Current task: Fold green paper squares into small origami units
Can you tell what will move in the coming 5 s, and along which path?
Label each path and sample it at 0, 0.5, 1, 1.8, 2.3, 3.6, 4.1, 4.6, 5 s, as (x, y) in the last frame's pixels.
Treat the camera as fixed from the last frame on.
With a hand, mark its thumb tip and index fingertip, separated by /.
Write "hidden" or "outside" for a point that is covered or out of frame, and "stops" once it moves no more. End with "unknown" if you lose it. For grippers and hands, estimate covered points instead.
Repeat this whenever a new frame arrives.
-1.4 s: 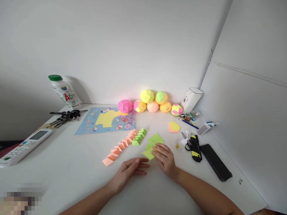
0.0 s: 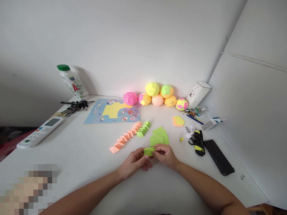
left hand: (149, 155)/(152, 155) (150, 155)/(151, 156) (150, 155)/(150, 157) (151, 155)/(150, 158) (151, 155)/(150, 158) (151, 156)/(148, 160) (152, 157)/(149, 161) (151, 156)/(146, 162) (152, 158)/(147, 162)
right hand: (153, 152)/(154, 156) (154, 153)/(154, 153) (153, 153)/(156, 154) (153, 153)/(156, 155) (153, 153)/(156, 154) (153, 153)/(152, 151) (153, 154)/(151, 151) (152, 157)/(150, 147) (152, 160)/(149, 149)

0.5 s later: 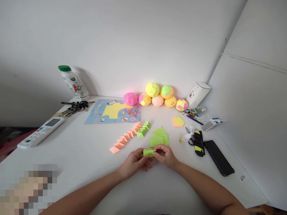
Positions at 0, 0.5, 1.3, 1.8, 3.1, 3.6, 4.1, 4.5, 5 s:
left hand: (150, 155)/(151, 157) (150, 155)/(150, 157) (151, 155)/(150, 158) (151, 155)/(150, 158) (151, 156)/(147, 161) stops
right hand: (153, 153)/(154, 153) (152, 153)/(156, 154) (153, 154)/(156, 155) (152, 154)/(156, 155) (153, 154)/(151, 151) (153, 154)/(151, 151) (152, 157)/(150, 148) (152, 160)/(148, 149) (152, 161)/(148, 148)

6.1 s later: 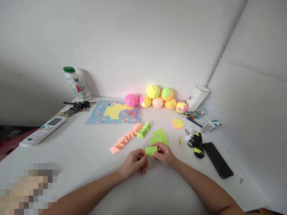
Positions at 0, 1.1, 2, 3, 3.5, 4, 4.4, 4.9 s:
left hand: (150, 155)/(146, 160) (148, 154)/(148, 154) (148, 151)/(143, 156) (150, 154)/(150, 156) stops
right hand: (153, 154)/(151, 149) (152, 155)/(149, 153) (152, 161)/(151, 151) (151, 155)/(151, 155) (151, 156)/(152, 157) (151, 156)/(151, 157) (151, 154)/(151, 147) (150, 154)/(152, 157)

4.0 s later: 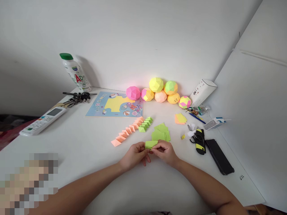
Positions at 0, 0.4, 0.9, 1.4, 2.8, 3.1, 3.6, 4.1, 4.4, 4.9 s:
left hand: (153, 148)/(151, 151) (153, 148)/(150, 151) (152, 147)/(150, 150) (152, 148)/(151, 150) (154, 154)/(149, 158) (154, 152)/(149, 156) stops
right hand: (153, 150)/(153, 152) (153, 148)/(153, 141) (152, 149)/(153, 151) (152, 148)/(156, 151) (156, 156)/(158, 156) (155, 154)/(158, 153) (156, 154)/(155, 151) stops

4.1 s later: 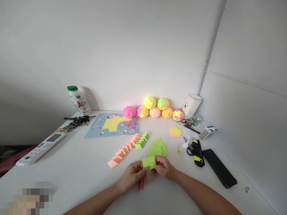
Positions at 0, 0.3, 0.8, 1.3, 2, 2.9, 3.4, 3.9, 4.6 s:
green paper square: (149, 162) (149, 162) (148, 162) (148, 162) (147, 161) (148, 161) (150, 166) (150, 169) (148, 168)
left hand: (149, 167)/(145, 173) (149, 168)/(144, 173) (149, 168)/(145, 173) (147, 165)/(143, 172) (147, 165)/(143, 172) (146, 165)/(143, 172) (147, 163)/(149, 163) (148, 166)/(144, 169) (148, 169)/(148, 163)
right hand: (154, 169)/(154, 168) (154, 168)/(153, 168) (153, 170)/(152, 168) (153, 169)/(154, 168) (153, 166)/(154, 168) (153, 167)/(149, 158) (152, 166)/(155, 168) stops

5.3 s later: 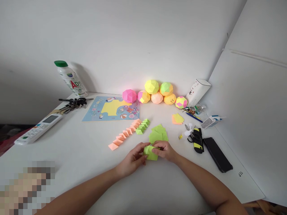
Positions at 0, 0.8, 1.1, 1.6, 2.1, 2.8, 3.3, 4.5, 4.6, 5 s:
left hand: (147, 155)/(151, 145) (148, 152)/(148, 143) (146, 147)/(144, 149) (148, 154)/(150, 148) (147, 156)/(152, 148) (148, 153)/(151, 161) (148, 154)/(152, 159) (147, 153)/(154, 151) (146, 152)/(153, 149) (147, 150)/(150, 146)
right hand: (152, 151)/(153, 153) (153, 150)/(154, 149) (152, 152)/(153, 148) (151, 152)/(150, 148) (151, 152)/(149, 147) (151, 153)/(149, 153) (151, 152)/(151, 153) stops

